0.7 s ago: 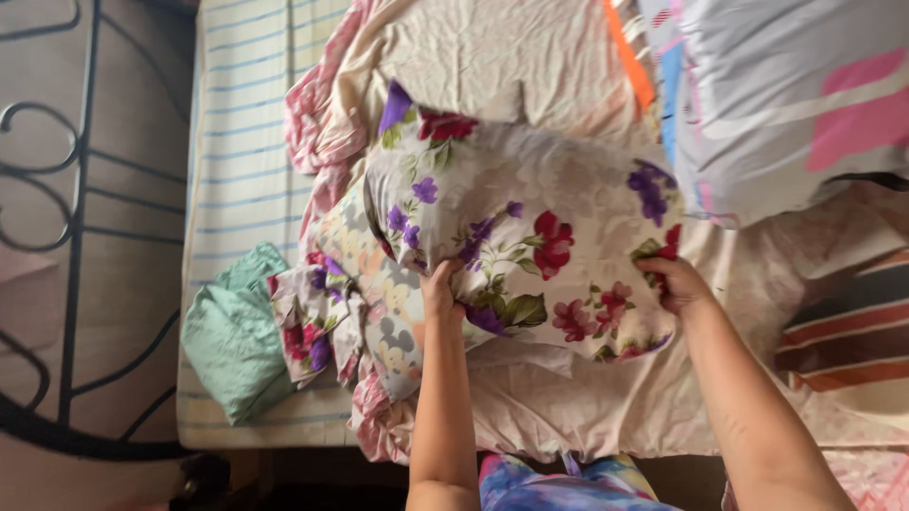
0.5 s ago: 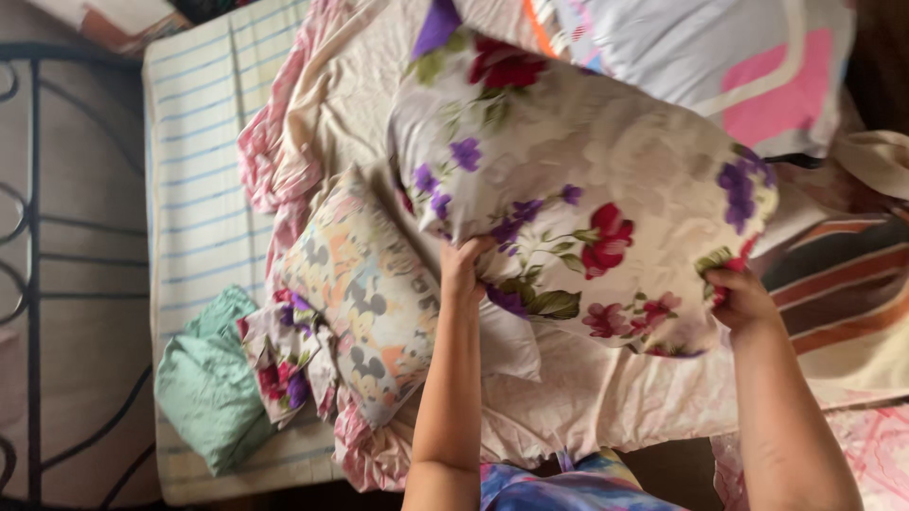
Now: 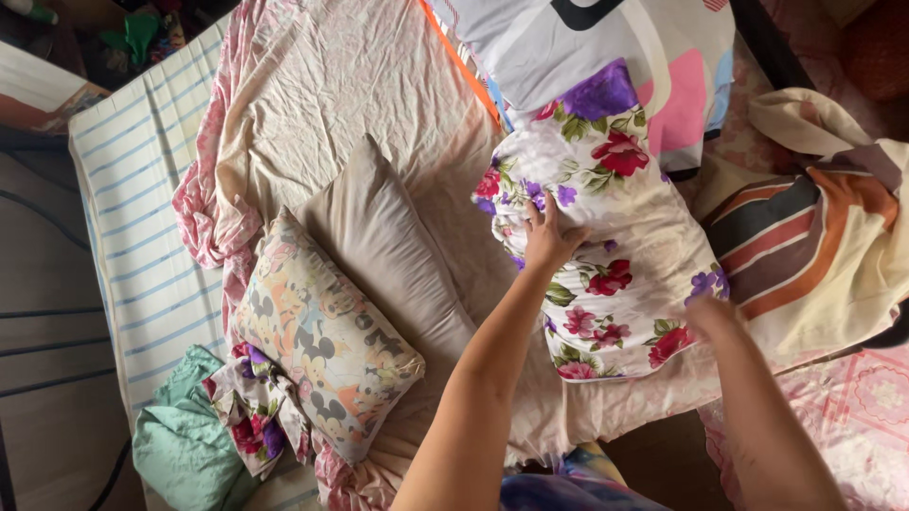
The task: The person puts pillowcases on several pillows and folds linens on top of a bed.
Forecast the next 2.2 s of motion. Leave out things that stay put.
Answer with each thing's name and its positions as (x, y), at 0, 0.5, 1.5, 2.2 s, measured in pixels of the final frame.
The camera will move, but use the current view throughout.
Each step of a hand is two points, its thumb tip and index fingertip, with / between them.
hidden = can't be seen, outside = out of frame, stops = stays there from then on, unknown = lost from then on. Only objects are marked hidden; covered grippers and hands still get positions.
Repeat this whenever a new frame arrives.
white floral pillow: (604, 234) (575, 229) (325, 475) (325, 475)
white floral pillowcase: (256, 409) (256, 409) (266, 379) (243, 428)
left hand: (590, 233)/(547, 191) (474, 256)/(439, 235) (359, 339)/(344, 331) (270, 336)/(266, 346)
right hand: (670, 302)/(686, 309) (608, 224)/(656, 159) (372, 342)/(360, 330) (304, 336)/(295, 329)

